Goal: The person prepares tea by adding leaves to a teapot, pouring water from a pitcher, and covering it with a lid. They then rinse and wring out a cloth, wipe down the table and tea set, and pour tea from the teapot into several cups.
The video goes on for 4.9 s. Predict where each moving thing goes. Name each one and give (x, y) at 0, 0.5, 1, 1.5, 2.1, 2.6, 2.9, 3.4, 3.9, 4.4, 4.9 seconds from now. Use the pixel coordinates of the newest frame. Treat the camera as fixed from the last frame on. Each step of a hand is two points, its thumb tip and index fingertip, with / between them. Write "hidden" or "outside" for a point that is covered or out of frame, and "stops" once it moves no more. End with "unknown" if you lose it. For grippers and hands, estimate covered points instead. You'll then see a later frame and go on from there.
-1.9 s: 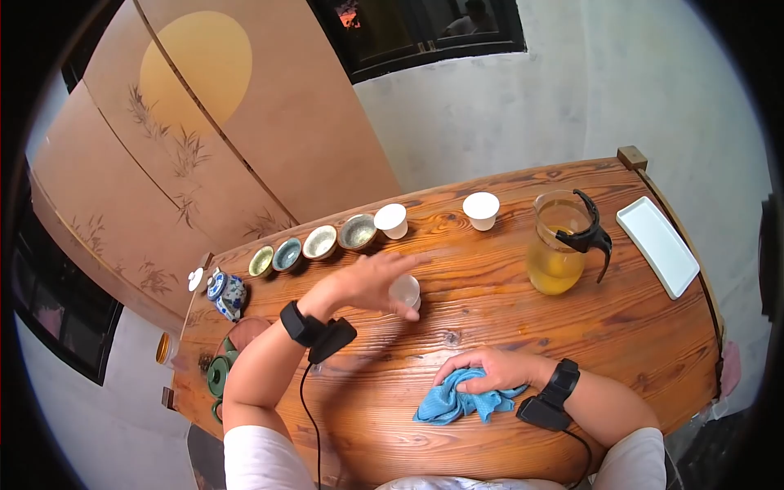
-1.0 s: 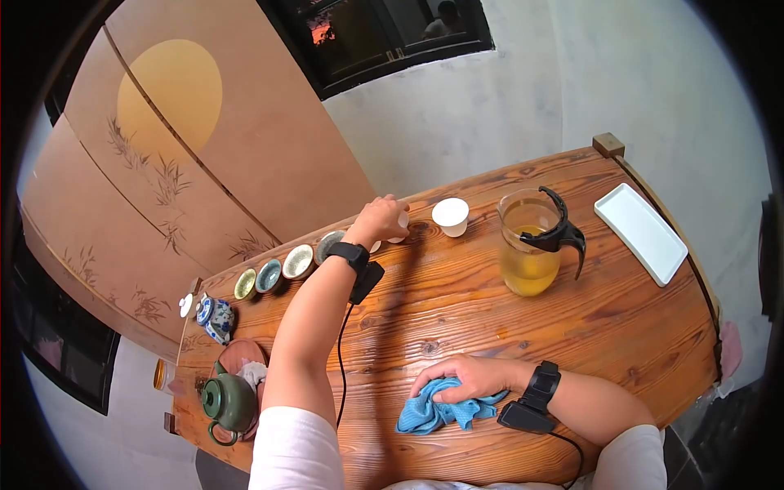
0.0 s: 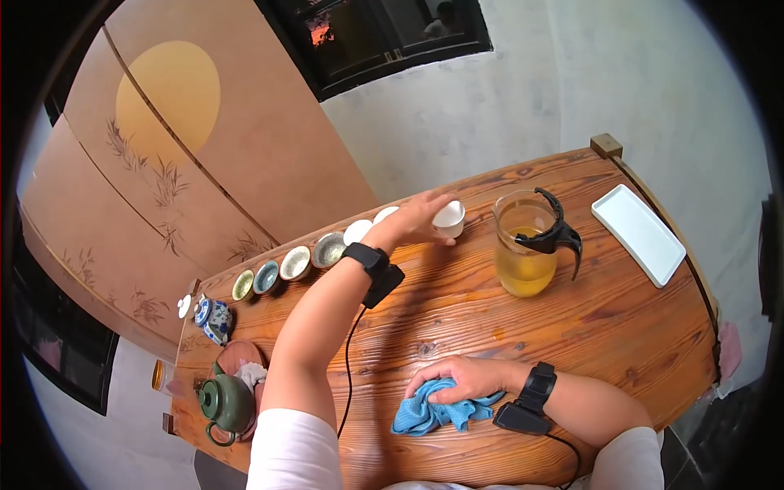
small white teacup: (450, 218) (431, 213) (423, 213) stops
blue cloth: (439, 409) (439, 409) (441, 406) (430, 381) (358, 410) (377, 390) (396, 386) (403, 381) (393, 399) (379, 395) (386, 404)
left hand: (448, 239)/(451, 197) (430, 223)/(432, 193) (418, 233)/(411, 196) (385, 422)/(389, 388) (288, 402)/(293, 402) (312, 404)/(309, 389) (296, 399)/(297, 405) (312, 392)/(306, 380) (207, 412)/(192, 402) (211, 427)/(217, 431) (209, 429)/(216, 434)
right hand: (431, 402)/(408, 396) (432, 402)/(409, 397) (429, 403)/(409, 396) (411, 378)/(389, 369) (357, 458)/(356, 424) (376, 410)/(380, 392) (382, 402)/(392, 383) (438, 380)/(433, 361) (398, 436)/(388, 411) (385, 437)/(361, 406) (276, 435)/(239, 407)

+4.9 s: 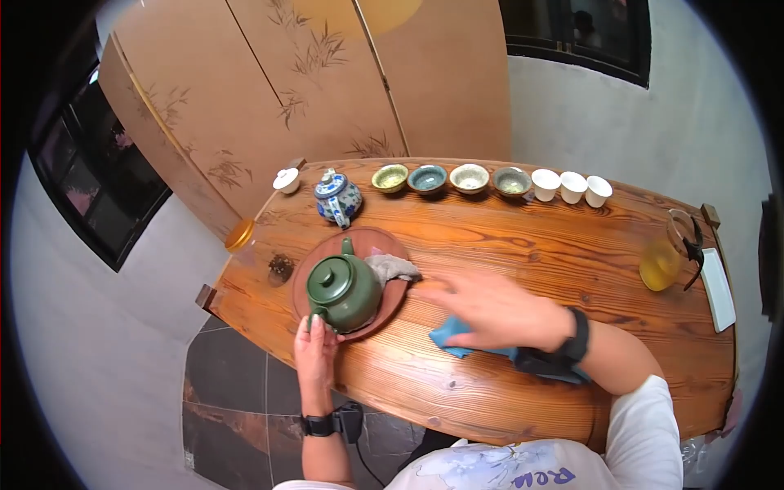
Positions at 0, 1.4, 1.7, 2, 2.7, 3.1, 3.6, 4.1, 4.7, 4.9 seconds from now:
green teapot: (343, 290) (335, 296) (328, 285) (330, 254) (355, 193) (363, 188) (369, 185) (381, 182) (398, 184) (401, 180)
left hand: (316, 317)/(322, 326) (312, 315)/(324, 329) (300, 307)/(313, 322) (296, 279)/(312, 287) (326, 195)/(331, 211) (334, 184)/(334, 204) (342, 176)/(339, 196) (350, 181)/(348, 200) (370, 176)/(362, 198) (368, 177)/(364, 199)
right hand: (453, 340)/(425, 295) (361, 332)/(313, 297) (358, 323)/(306, 289) (361, 271)/(306, 259) (374, 211)/(339, 186) (380, 209)/(349, 179) (385, 202)/(356, 173) (396, 197)/(367, 174) (407, 196)/(386, 172) (409, 192)/(387, 170)

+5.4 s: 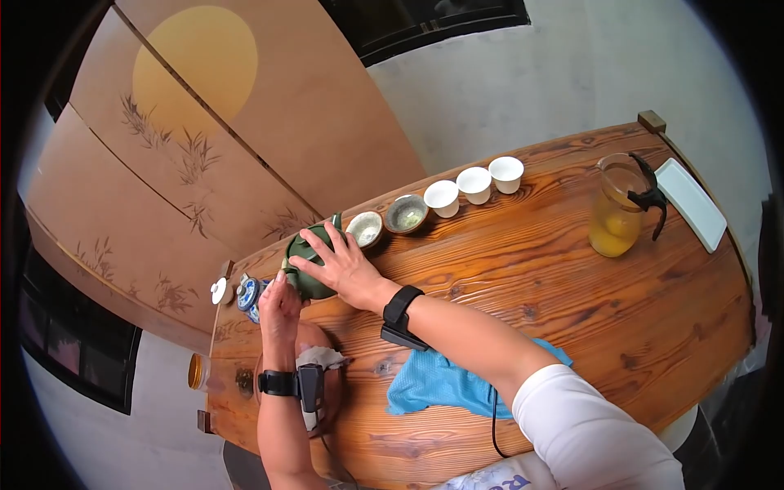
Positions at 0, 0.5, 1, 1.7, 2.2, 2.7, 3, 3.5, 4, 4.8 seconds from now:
green teapot: (314, 261) (327, 254) (358, 242) (385, 222) (406, 210) (435, 199) (440, 195) (470, 179) (478, 180) (388, 273)
left hand: (276, 273)/(279, 299) (288, 266)/(290, 294) (316, 245)/(314, 275) (344, 225)/(339, 257) (363, 215)/(361, 244) (392, 195)/(386, 230) (398, 190)/(391, 227) (431, 170)/(422, 208) (445, 167)/(435, 201) (345, 294)/(349, 324)
right hand: (328, 272)/(296, 259) (343, 267)/(310, 252) (374, 255)/(342, 233) (400, 238)/(369, 212) (420, 228)/(390, 199) (450, 216)/(423, 185) (456, 215)/(432, 182) (482, 198)/(461, 164) (489, 197)/(471, 163) (423, 276)/(363, 270)

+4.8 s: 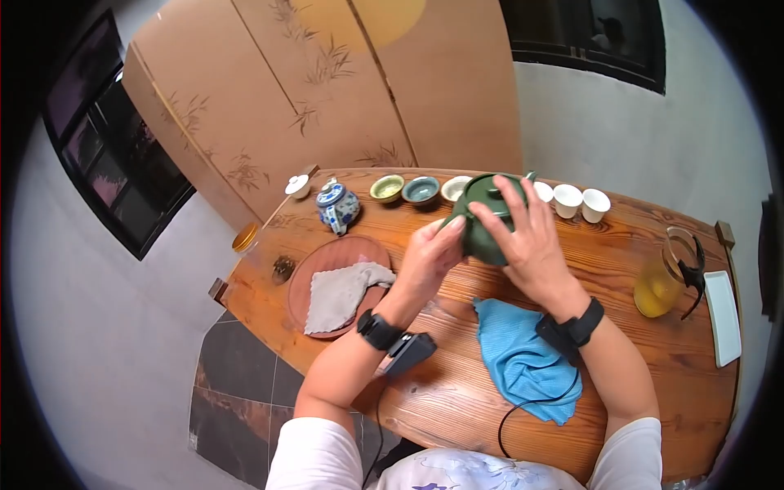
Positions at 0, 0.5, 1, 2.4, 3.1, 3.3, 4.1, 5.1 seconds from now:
blue cloth: (529, 360) (529, 360) (529, 360) (503, 281) (592, 267) (554, 330) (510, 316) (466, 281)
green teapot: (492, 218) (334, 276) (324, 293) stops
left hand: (456, 215)/(445, 241) (301, 293)/(307, 309) (292, 309)/(299, 322) (488, 243)/(482, 229) (585, 320)/(602, 289) (547, 319)/(561, 310) (507, 281)/(510, 269) (465, 268)/(450, 235)
right hand: (512, 236)/(477, 205) (353, 292)/(303, 280) (336, 320)/(295, 289) (569, 268)/(565, 263) (534, 323)/(532, 316) (561, 289)/(559, 280) (541, 304)/(536, 300) (569, 275)/(562, 278)

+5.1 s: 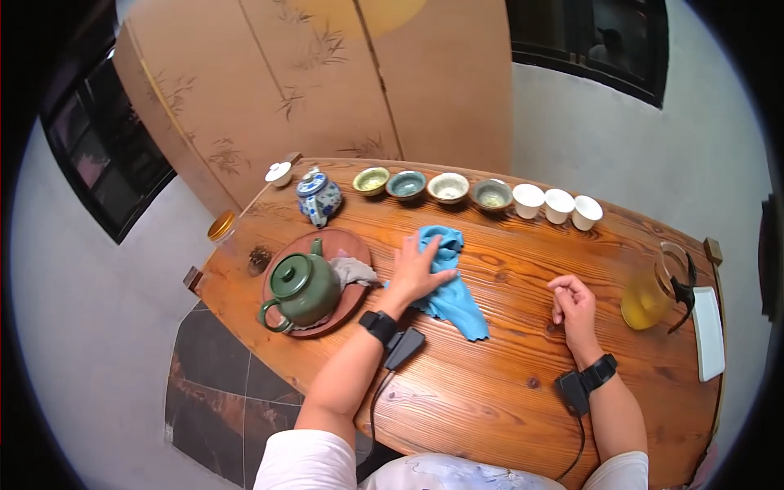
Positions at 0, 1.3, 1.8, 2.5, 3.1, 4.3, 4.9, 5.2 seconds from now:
blue cloth: (448, 283) (540, 282) (518, 310) (504, 310) (492, 322) (492, 312) (484, 314) (486, 326)
left hand: (449, 269)/(435, 235) (525, 243)/(530, 244) (459, 252)/(461, 248) (419, 268)/(419, 270) (441, 288)/(437, 266) (429, 256)/(422, 266) (422, 260)/(415, 262) (413, 254)/(424, 270)
right hand: (558, 284)/(551, 287) (576, 272)/(577, 283) (603, 261)/(597, 280) (577, 269)/(574, 287) (558, 291)/(563, 288) (566, 275)/(566, 277) (552, 288)/(552, 297) (540, 297)/(541, 306)

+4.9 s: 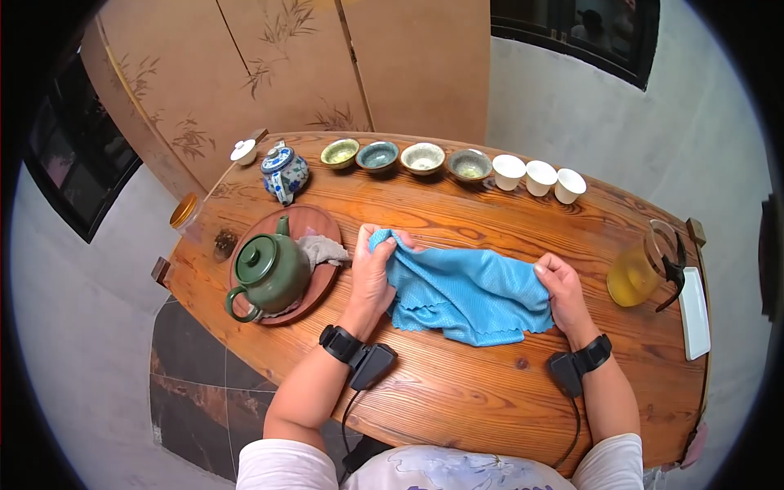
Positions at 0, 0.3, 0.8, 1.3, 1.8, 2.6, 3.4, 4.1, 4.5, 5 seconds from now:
blue cloth: (468, 293) (470, 305) (470, 306) (474, 311) (477, 310) (481, 308) (499, 344) (512, 317) (539, 339) (506, 383)
left hand: (398, 235)/(389, 238) (387, 229)/(399, 246) (415, 245)/(428, 250) (470, 330)/(501, 286) (472, 336)/(498, 288) (455, 306)/(478, 280) (479, 345)/(493, 305) (434, 320)/(437, 319) (454, 375)/(461, 365) (487, 360)/(478, 347)
right hand: (539, 264)/(539, 274) (527, 274)/(528, 283) (513, 286)/(513, 286) (506, 291)/(495, 275) (506, 292)/(496, 283) (524, 275)/(513, 273) (514, 328)/(500, 297) (593, 279)/(585, 270) (618, 291)/(613, 277) (504, 369)/(505, 327)

